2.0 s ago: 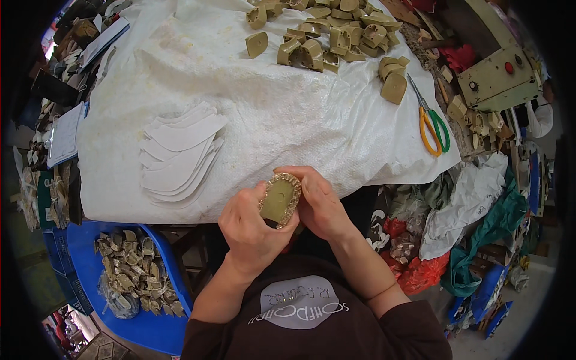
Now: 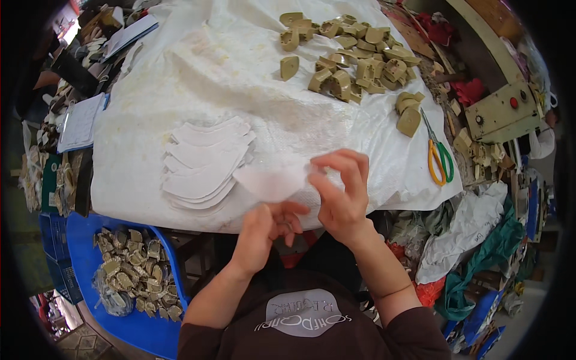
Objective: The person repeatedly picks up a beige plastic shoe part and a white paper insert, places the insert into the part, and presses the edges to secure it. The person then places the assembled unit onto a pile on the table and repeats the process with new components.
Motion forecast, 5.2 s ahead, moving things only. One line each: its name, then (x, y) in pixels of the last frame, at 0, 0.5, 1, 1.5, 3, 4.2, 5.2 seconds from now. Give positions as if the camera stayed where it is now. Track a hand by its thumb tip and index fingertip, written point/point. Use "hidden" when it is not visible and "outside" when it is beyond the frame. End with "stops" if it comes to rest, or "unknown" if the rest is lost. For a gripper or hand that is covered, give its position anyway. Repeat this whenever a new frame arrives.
beige plastic shoe heel: (408, 121) (407, 119) (383, 158) (386, 199) (301, 210) (271, 205) (304, 229)
curved white insert strip: (273, 183) (287, 179) (284, 183) (273, 197) (300, 223) hidden hidden
left hand: (271, 202)/(297, 193) (283, 183)/(299, 171) (277, 186)/(289, 169) (262, 204)/(281, 186) (280, 221)/(285, 204) (254, 219)/(252, 223) (302, 241)/(301, 247)
right hand: (317, 186)/(312, 176) (400, 120)/(416, 112) (390, 155)/(397, 143) (381, 204)/(394, 183) (310, 225)/(305, 213) (290, 243)/(302, 226) (328, 228)/(309, 217)

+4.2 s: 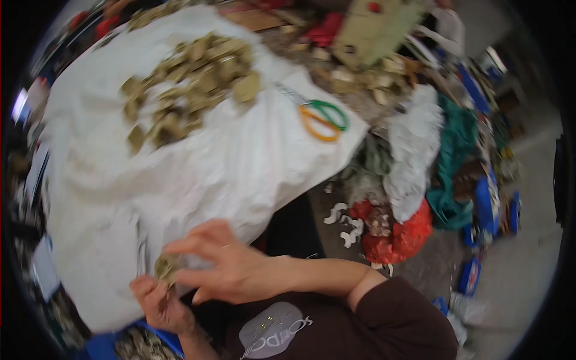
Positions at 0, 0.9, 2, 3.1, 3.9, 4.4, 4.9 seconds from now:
beige plastic shoe heel: (167, 267) (207, 271) (202, 265) (207, 272) (201, 274) (195, 267) (213, 271)
curved white insert strip: hidden hidden hidden hidden (192, 262) (183, 268) (219, 279)
left hand: (173, 280)/(168, 285) (214, 280)/(212, 286) (208, 268)/(201, 266) (200, 276)/(195, 240) (187, 273)/(172, 244) (184, 282)/(171, 242) (224, 276)/(197, 255)
right hand: (198, 289)/(191, 274) (221, 261)/(208, 258) (211, 264)/(205, 255) (218, 288)/(194, 257) (212, 276)/(186, 257) (208, 265)/(197, 231) (210, 250)/(206, 252)

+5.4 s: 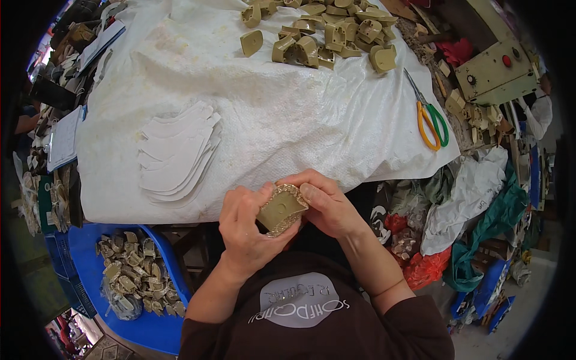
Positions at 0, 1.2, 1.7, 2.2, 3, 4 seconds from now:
beige plastic shoe heel: (282, 209) (126, 263) hidden hidden hidden hidden
beige plastic shoe heel: (307, 51) (307, 51) (307, 51) (307, 51) (310, 46) (278, 199)
curved white insert strip: hidden (169, 132) (169, 132) (224, 139) (283, 162) (229, 188)
left hand: (291, 214)/(271, 190) (133, 258)/(113, 259) (153, 203)/(148, 180) (165, 181)/(164, 154) (294, 162)/(306, 144) (241, 189)/(261, 171)
right hand: (300, 188)/(280, 186) outside (202, 164)/(192, 164) (255, 144)/(253, 141) (317, 64)/(305, 58) (286, 196)/(289, 183)

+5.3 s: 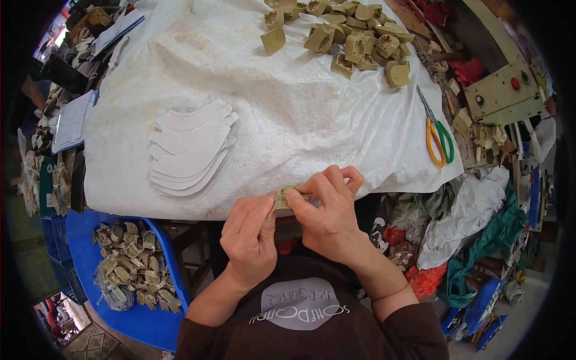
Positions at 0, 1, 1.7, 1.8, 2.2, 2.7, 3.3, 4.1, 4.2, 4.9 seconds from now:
beige plastic shoe heel: (285, 198) (257, 194) (290, 211) (290, 211) (301, 223) (273, 218) (288, 211) (109, 151) (134, 149) (290, 145)
curved white insert strip: (282, 211) (265, 214) (294, 227) (296, 228) (314, 236) (275, 219) (317, 197) (284, 279) hidden hidden
left hand: (272, 208)/(273, 193) (260, 212)/(259, 210) (287, 226)/(285, 228) (287, 225)/(286, 227) (292, 233)/(287, 236) (266, 224)/(250, 219) (293, 220)/(285, 206) (106, 174)/(111, 156) (79, 150)/(83, 121) (285, 168)/(302, 143)
right hand: (299, 212)/(287, 195) (290, 228)/(290, 202) (320, 211)/(299, 202) (316, 211)/(297, 200) (309, 224)/(294, 194) (290, 241)/(292, 197) (335, 188)/(326, 188) (279, 281)/(278, 274) (294, 268)/(292, 253) (353, 250)/(358, 239)

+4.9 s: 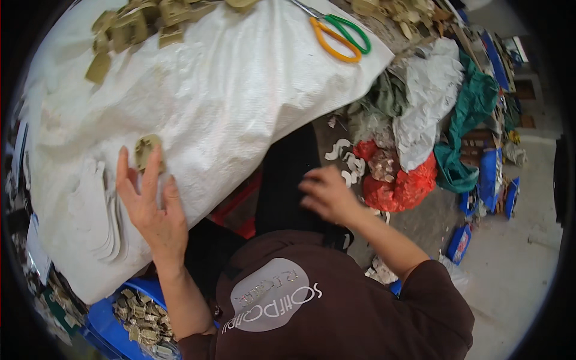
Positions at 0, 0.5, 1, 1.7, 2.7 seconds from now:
beige plastic shoe heel: (148, 153) (148, 153) (148, 153) (162, 175) (175, 239)
curved white insert strip: hidden (89, 209) (91, 211) (134, 214) (136, 236)
left hand: (163, 180)/(155, 149) (150, 249)/(140, 243) (126, 248)/(116, 241) (137, 229)/(147, 206) (147, 244)/(150, 208)
right hand: (312, 200)/(309, 187) (322, 162)/(315, 154) (115, 205)/(109, 208) (163, 196)/(143, 186) (177, 224)/(153, 237)

